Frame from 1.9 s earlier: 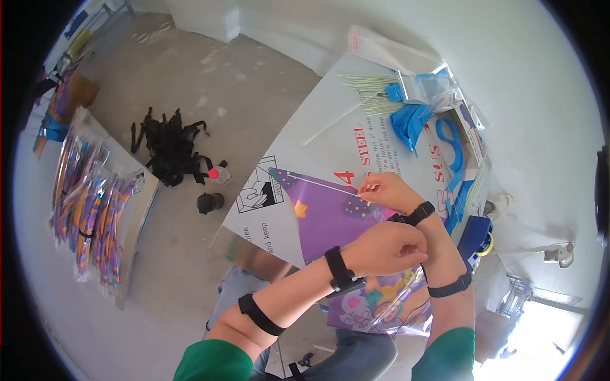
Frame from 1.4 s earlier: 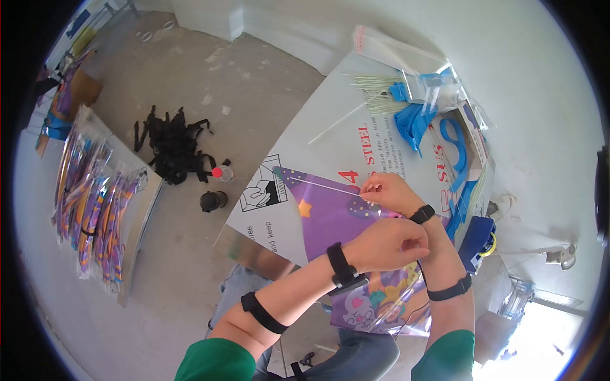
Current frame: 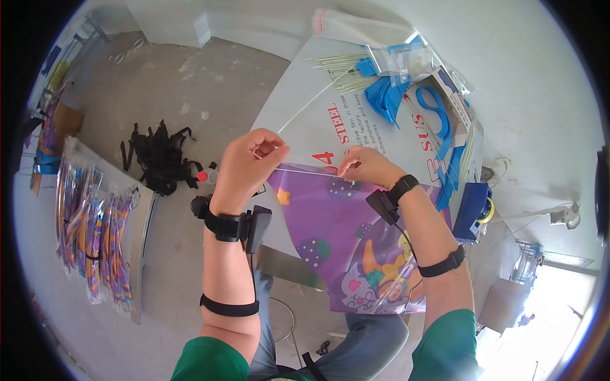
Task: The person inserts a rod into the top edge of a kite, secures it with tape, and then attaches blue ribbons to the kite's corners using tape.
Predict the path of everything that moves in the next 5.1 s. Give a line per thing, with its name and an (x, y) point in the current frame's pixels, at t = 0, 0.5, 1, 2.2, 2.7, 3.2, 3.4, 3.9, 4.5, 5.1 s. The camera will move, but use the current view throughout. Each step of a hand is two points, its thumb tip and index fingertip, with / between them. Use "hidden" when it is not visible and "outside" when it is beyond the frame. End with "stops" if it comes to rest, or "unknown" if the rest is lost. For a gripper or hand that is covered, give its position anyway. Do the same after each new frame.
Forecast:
left hand: (286, 150)/(282, 148) (271, 158)/(265, 153) (265, 163)/(259, 159) stops

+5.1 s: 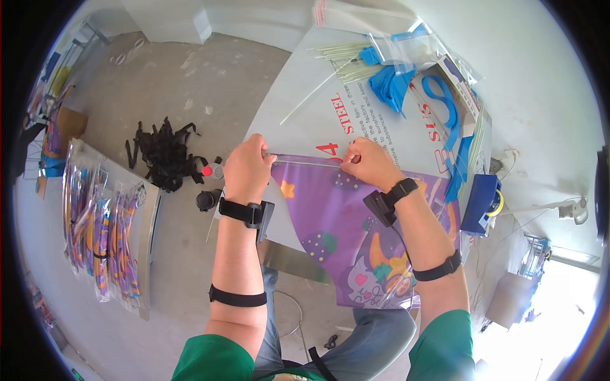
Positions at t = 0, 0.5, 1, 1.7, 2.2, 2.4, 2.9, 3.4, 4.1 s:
strip of clear tape: (310, 159) (311, 158) (339, 164) stops
left hand: (270, 156)/(261, 151) (271, 156)/(261, 151) (271, 157)/(261, 153) (267, 154)/(259, 153) (257, 145)/(255, 148) (254, 144)/(253, 148) (254, 132)/(254, 151) (255, 124)/(256, 152) (255, 140)/(251, 148)
right hand: (344, 168)/(350, 165) (349, 165)/(348, 162) (358, 196)/(369, 166) unknown

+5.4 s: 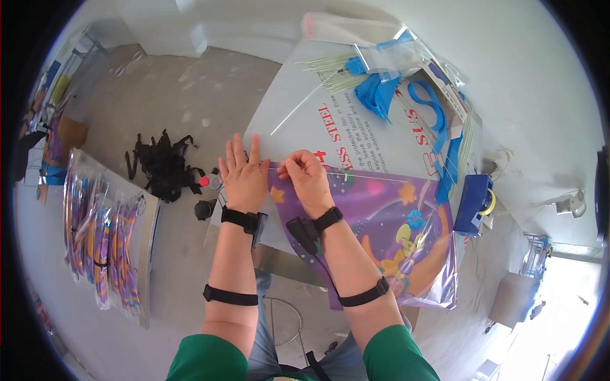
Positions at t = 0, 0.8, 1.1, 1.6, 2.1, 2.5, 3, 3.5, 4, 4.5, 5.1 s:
strip of clear tape: (338, 171) (349, 172) (348, 172) (352, 173) (342, 173) (339, 173) (338, 173) (341, 173) (339, 172) (343, 173) (349, 176)
right hand: (288, 162)/(287, 163) (439, 190)/(438, 189) (436, 186)/(435, 185) (453, 185)/(451, 183) (437, 180)/(423, 180) (433, 180)/(418, 179) (430, 181)/(415, 179) stops

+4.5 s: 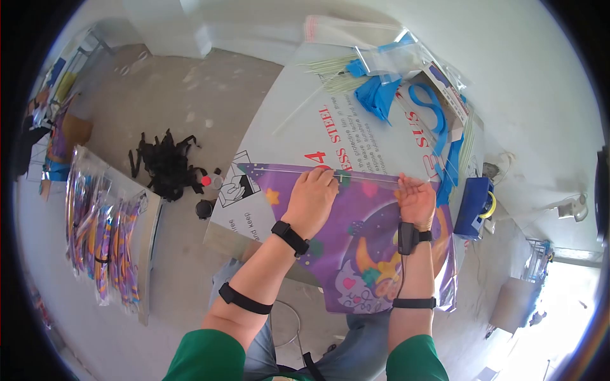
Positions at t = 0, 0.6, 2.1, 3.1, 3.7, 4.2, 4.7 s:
strip of clear tape: (341, 173) (346, 177) (341, 173) (369, 177) (376, 181) (379, 184) (429, 211)
left hand: (331, 190)/(333, 183) (328, 189)/(336, 180) (331, 187)/(331, 175) (350, 192)/(357, 176) (366, 197)/(369, 190) (364, 190)/(366, 186) (366, 188)/(365, 186)
right hand: (428, 183)/(413, 181) (426, 183)/(413, 181) (427, 184)/(414, 183) (424, 185)/(420, 179) (376, 196)/(392, 179) (384, 206)/(394, 182) (489, 235)/(487, 235)

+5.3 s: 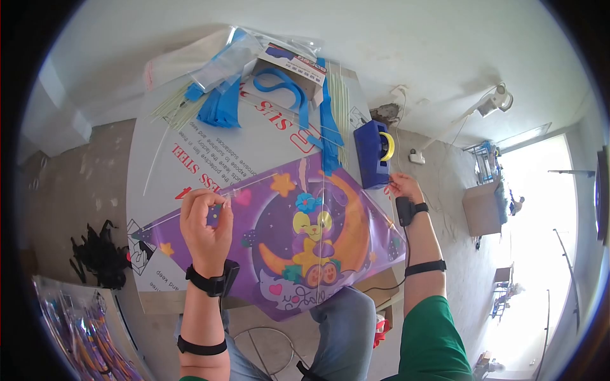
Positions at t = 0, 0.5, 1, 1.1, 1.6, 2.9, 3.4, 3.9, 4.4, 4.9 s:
thin white kite rod: (228, 193) (228, 193) (228, 193) (228, 193) (228, 193) (225, 195) (221, 196) (220, 197) (217, 199) (214, 201)
left hand: (223, 204)/(219, 204) (225, 204)/(221, 204) (226, 204)/(221, 203) (226, 203)/(222, 204) (225, 208)/(218, 210) (215, 226)/(214, 221) (211, 224)/(211, 219) (212, 221)/(211, 216) (207, 219)/(207, 215) (206, 223)/(206, 216)
right hand: (392, 173)/(390, 175) (392, 181)/(388, 183) (390, 183)/(387, 185) (390, 183)/(386, 185) (376, 183)/(374, 184) (147, 226)/(145, 225) (148, 227)/(145, 226) (146, 230)/(141, 225) (147, 229)/(141, 218) (147, 228)/(141, 214)

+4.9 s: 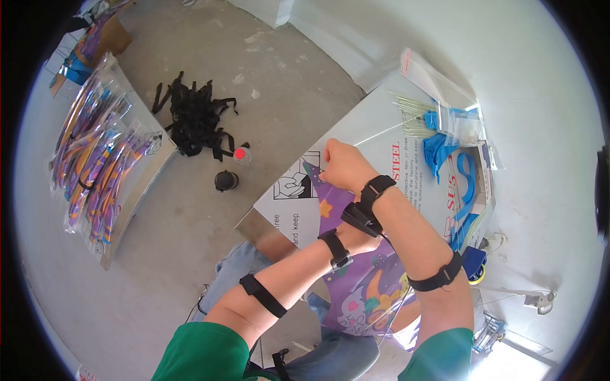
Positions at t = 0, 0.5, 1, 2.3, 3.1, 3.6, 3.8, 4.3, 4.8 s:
thin white kite rod: (362, 200) (361, 199) (366, 201) (379, 207) stops
strip of clear tape: hidden hidden hidden (408, 213) (382, 205) (378, 202) stops
left hand: (381, 228)/(387, 223) (383, 224)/(390, 219) (377, 232)/(378, 233) (374, 177)/(363, 180) (322, 173)/(312, 173) (320, 173)/(312, 171) (319, 174)/(311, 174) (319, 176)/(310, 176) (313, 174)/(304, 171)
right hand: (324, 173)/(330, 158) (331, 182)/(343, 163) (388, 168)/(389, 169) (395, 245)/(415, 227) (395, 247)/(415, 227) unknown

